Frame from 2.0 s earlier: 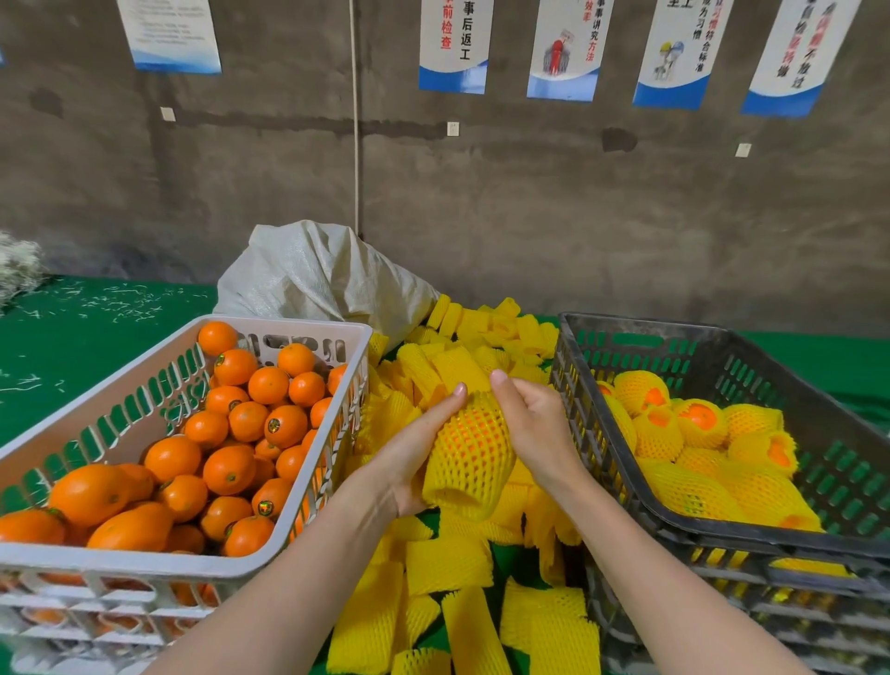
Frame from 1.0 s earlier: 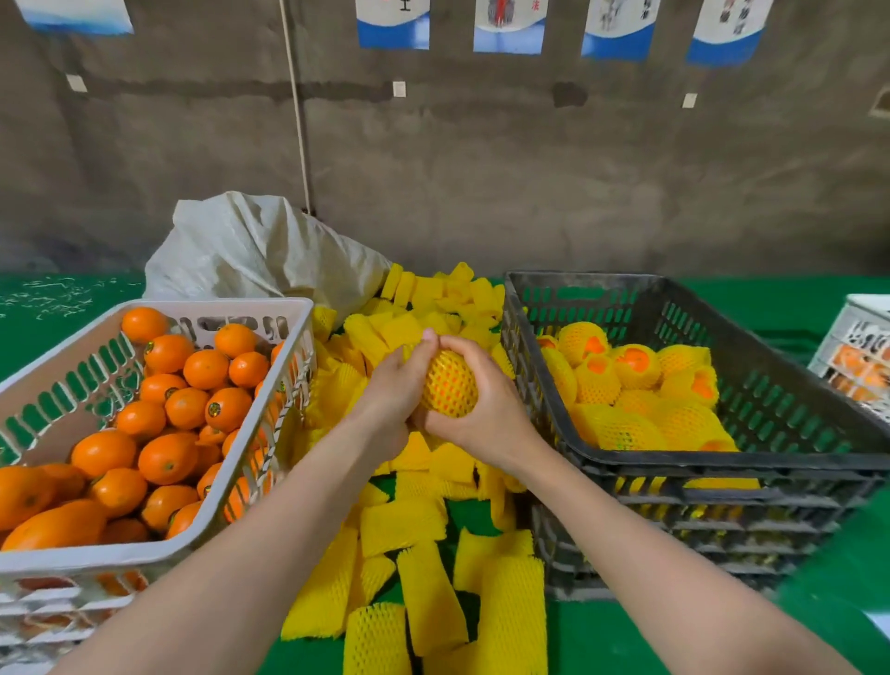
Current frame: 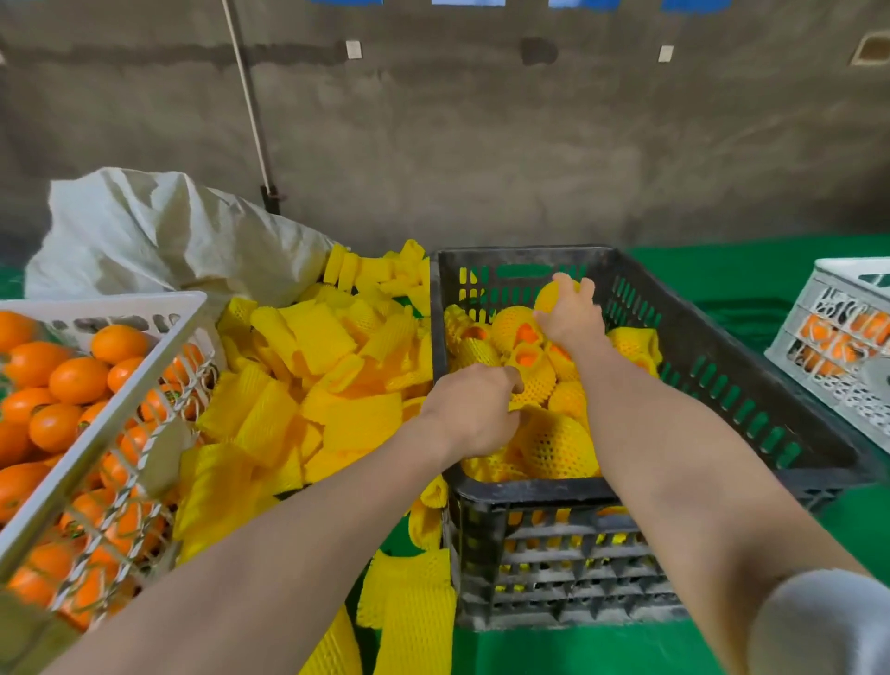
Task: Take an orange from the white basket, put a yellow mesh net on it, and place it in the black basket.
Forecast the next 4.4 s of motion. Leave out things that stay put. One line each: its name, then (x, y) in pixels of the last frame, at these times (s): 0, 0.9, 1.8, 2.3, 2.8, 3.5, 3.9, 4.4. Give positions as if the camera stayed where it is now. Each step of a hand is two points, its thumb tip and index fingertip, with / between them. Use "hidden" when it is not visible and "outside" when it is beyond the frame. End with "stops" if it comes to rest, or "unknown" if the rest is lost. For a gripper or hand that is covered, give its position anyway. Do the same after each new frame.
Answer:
orange: (558, 301) (558, 325) stops
yellow mesh net: (555, 298) (559, 322) stops
orange: (17, 491) (17, 491) (20, 498) outside (107, 368) (175, 402) (210, 420) (184, 408)
yellow mesh net: hidden hidden hidden (221, 431) (88, 410) (227, 455) (224, 489) (235, 464)
left hand: (520, 400)/(523, 374) (203, 366)/(216, 335) (20, 505)/(50, 447) (9, 366)/outside (127, 337)/(148, 346) (178, 388)/(191, 363) (231, 413)/(225, 384) (192, 399)/(211, 356)
right hand: (536, 312)/(558, 276) (307, 329)/(321, 344) (219, 548)/(213, 528) (206, 417)/(250, 381) (40, 435)/(104, 414) (247, 389)/(227, 375) (123, 413)/(177, 424) (255, 374)/(242, 399)

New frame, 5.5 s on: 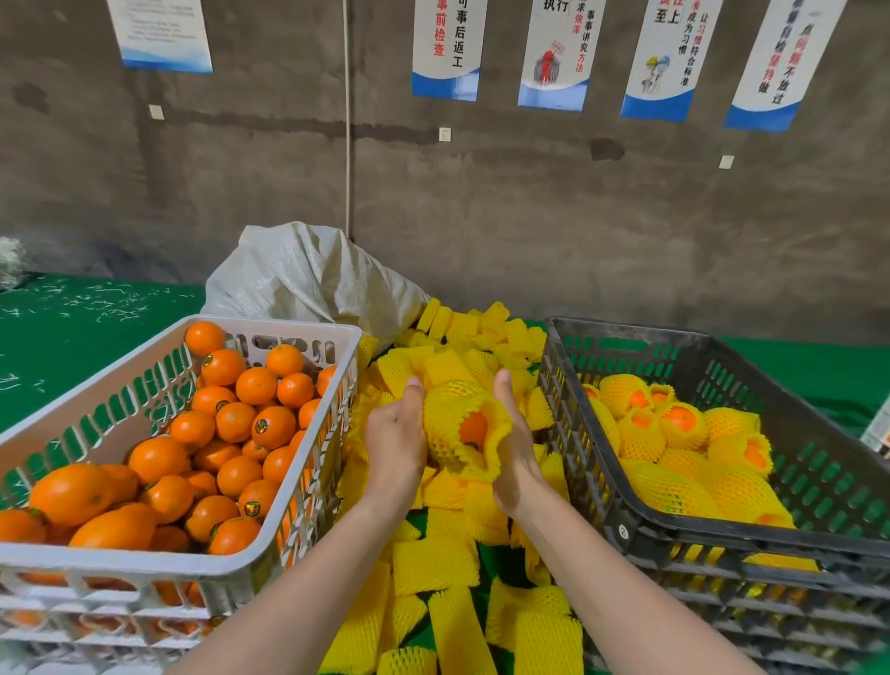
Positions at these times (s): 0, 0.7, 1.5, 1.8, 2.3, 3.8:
orange: (460, 425) (477, 433) (473, 440) (472, 441) (471, 421) (688, 375)
yellow mesh net: (463, 429) (480, 432) (473, 448) (472, 448) (471, 421) (693, 374)
left hand: (413, 374)/(424, 421) (437, 375)/(443, 426) (471, 384)/(490, 416) (466, 385)/(501, 417) (461, 372)/(471, 388) (635, 427)/(631, 436)
right hand: (497, 370)/(455, 386) (491, 388)/(454, 401) (486, 372)/(499, 401) (482, 373)/(495, 397) (439, 452)/(451, 382) (632, 356)/(639, 356)

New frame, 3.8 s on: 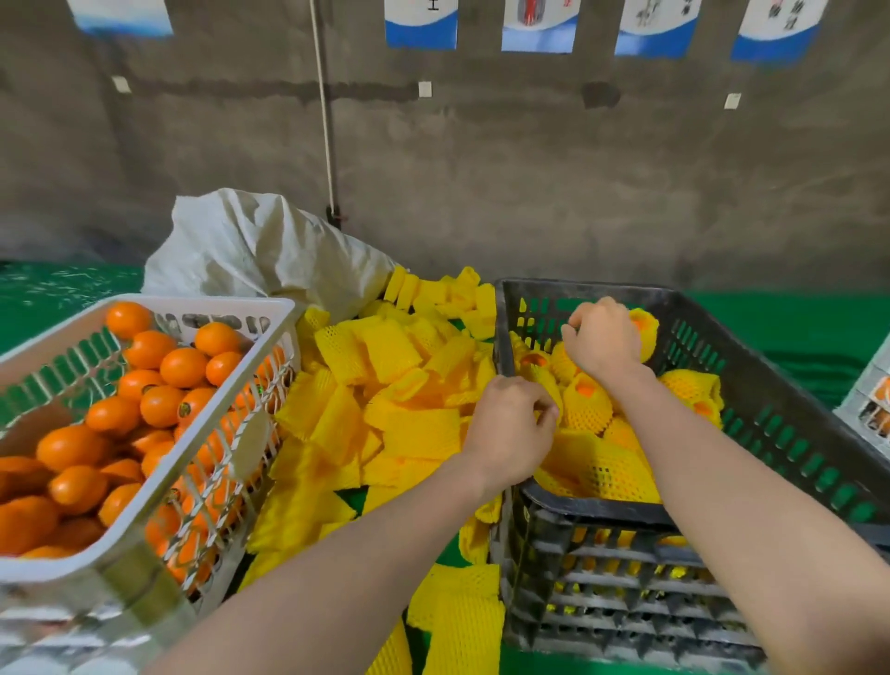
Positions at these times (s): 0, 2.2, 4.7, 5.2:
orange: (633, 335) (629, 364) stops
yellow mesh net: (638, 334) (629, 360) stops
orange: (78, 488) (97, 345) hidden (316, 418)
yellow mesh net: hidden (349, 468) (374, 456) (335, 441)
left hand: (550, 397)/(549, 407) (147, 332)/(149, 325) unknown
right hand: (569, 317)/(579, 316) (357, 448)/(357, 426) (388, 374)/(375, 386) (374, 368)/(379, 386)

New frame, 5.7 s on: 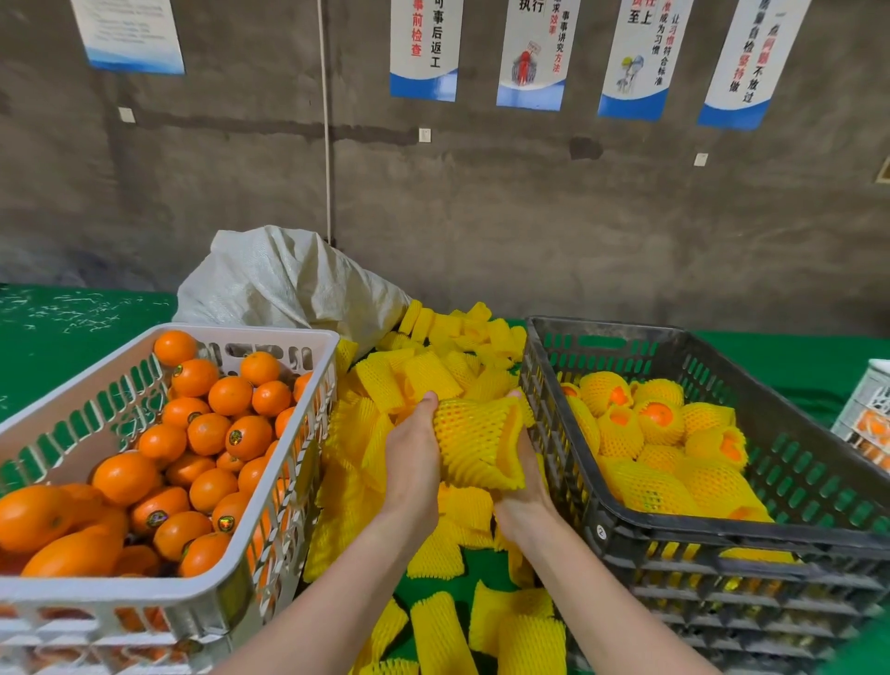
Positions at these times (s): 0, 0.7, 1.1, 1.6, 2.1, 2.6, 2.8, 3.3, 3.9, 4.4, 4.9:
orange: (467, 440) (464, 440) (463, 450) (459, 458) (466, 431) (659, 368) (669, 367) (660, 373) (651, 379) stops
yellow mesh net: (480, 441) (462, 442) (461, 448) (457, 464) (465, 439) (656, 363) (662, 362) (656, 372) (650, 381) stops
orange: (75, 553) (75, 553) (75, 553) (75, 553) (75, 553) (75, 553) (75, 553) (75, 553) (75, 553) (112, 521) (142, 495)
left hand: (430, 385)/(445, 406) (415, 394)/(439, 422) (433, 398)/(460, 434) (466, 408)/(488, 433) (455, 369)/(462, 395) (625, 406)/(620, 384) (633, 464)/(639, 454) (652, 452)/(634, 438) (424, 407)/(431, 383) unknown
right hand: (504, 400)/(470, 408) (489, 394)/(449, 403) (489, 408)/(467, 407) (474, 410)/(468, 421) (465, 418)/(463, 376) (627, 375)/(671, 350) (644, 378)/(666, 351) (620, 383)/(628, 342) (481, 397)/(479, 392) (276, 459)/(270, 446) (324, 601)/(346, 556)

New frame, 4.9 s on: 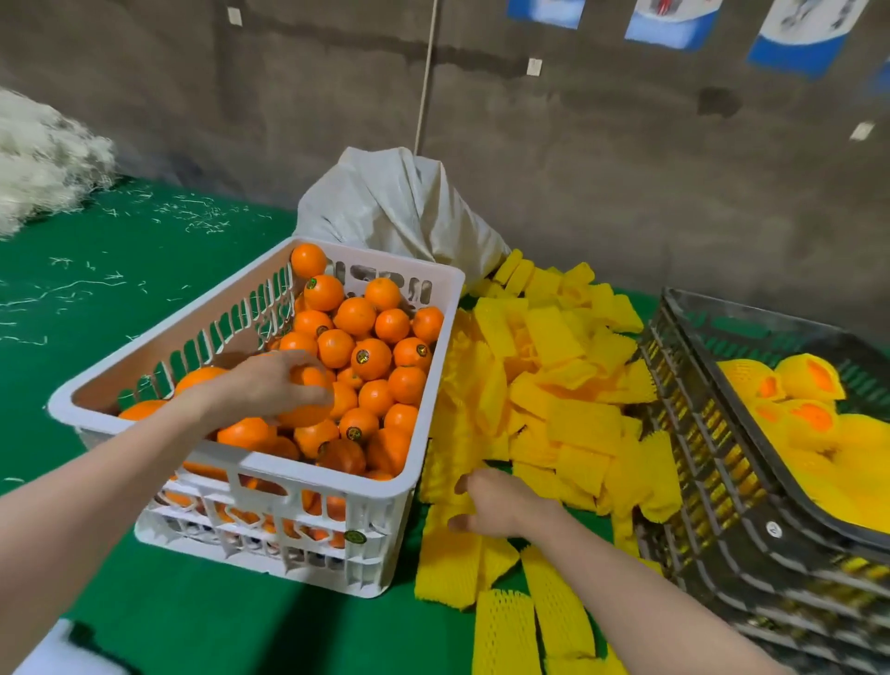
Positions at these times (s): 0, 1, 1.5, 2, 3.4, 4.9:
orange: (302, 394) (598, 395) (624, 406) (643, 426) (648, 434) (658, 406)
yellow mesh net: (451, 554) (644, 481) (656, 468) (647, 444) (643, 429) (661, 407)
left hand: (329, 392)/(327, 370) (601, 372)/(589, 374) (637, 411)/(608, 364) (593, 377)/(628, 387) (595, 353)/(591, 402) (600, 356)/(585, 360)
right hand: (448, 524)/(462, 487) (618, 438)/(637, 420) (638, 416)/(655, 413) (679, 366)/(681, 409) (632, 379)/(623, 399) (633, 423)/(664, 347)

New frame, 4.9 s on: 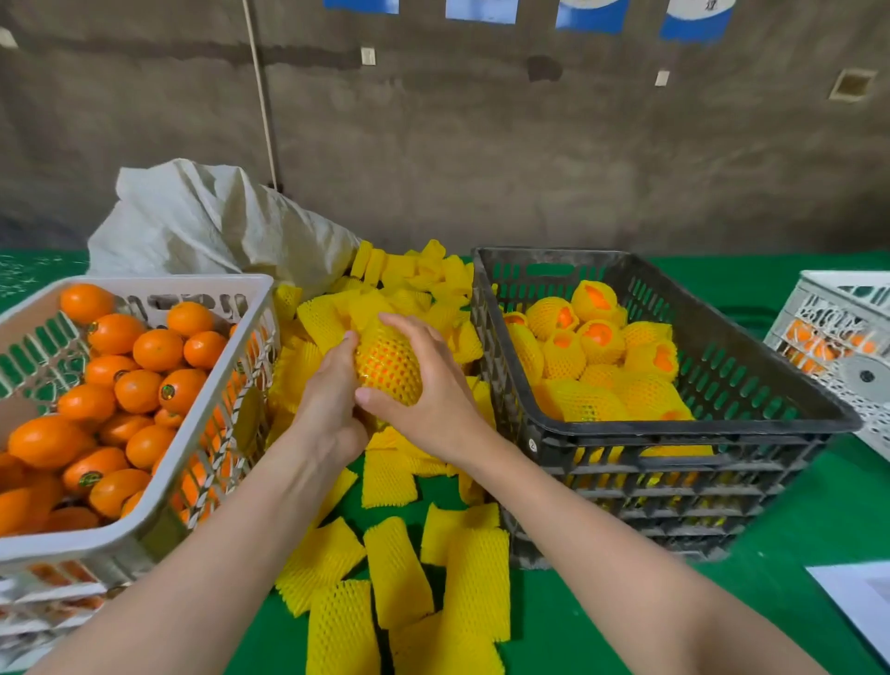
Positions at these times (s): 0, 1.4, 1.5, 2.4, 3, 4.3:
orange: (388, 367) (505, 290) (508, 287) hidden hidden hidden
yellow mesh net: (388, 367) (501, 285) (505, 282) hidden hidden hidden
orange: (49, 441) (49, 441) (49, 441) (49, 441) (49, 441) (78, 383)
yellow mesh net: (398, 571) (398, 571) (398, 571) (396, 572) (262, 438) (121, 455)
left hand: (352, 332)/(357, 338) (565, 370)/(552, 346) (562, 357)/(557, 341) (300, 423)/(302, 418) (239, 400)/(247, 385) (49, 383)/(82, 335)
right hand: (354, 391)/(378, 311) (499, 315)/(493, 286) (499, 306)/(498, 286) (373, 556)/(381, 516) (250, 397)/(257, 391) (122, 378)/(112, 381)

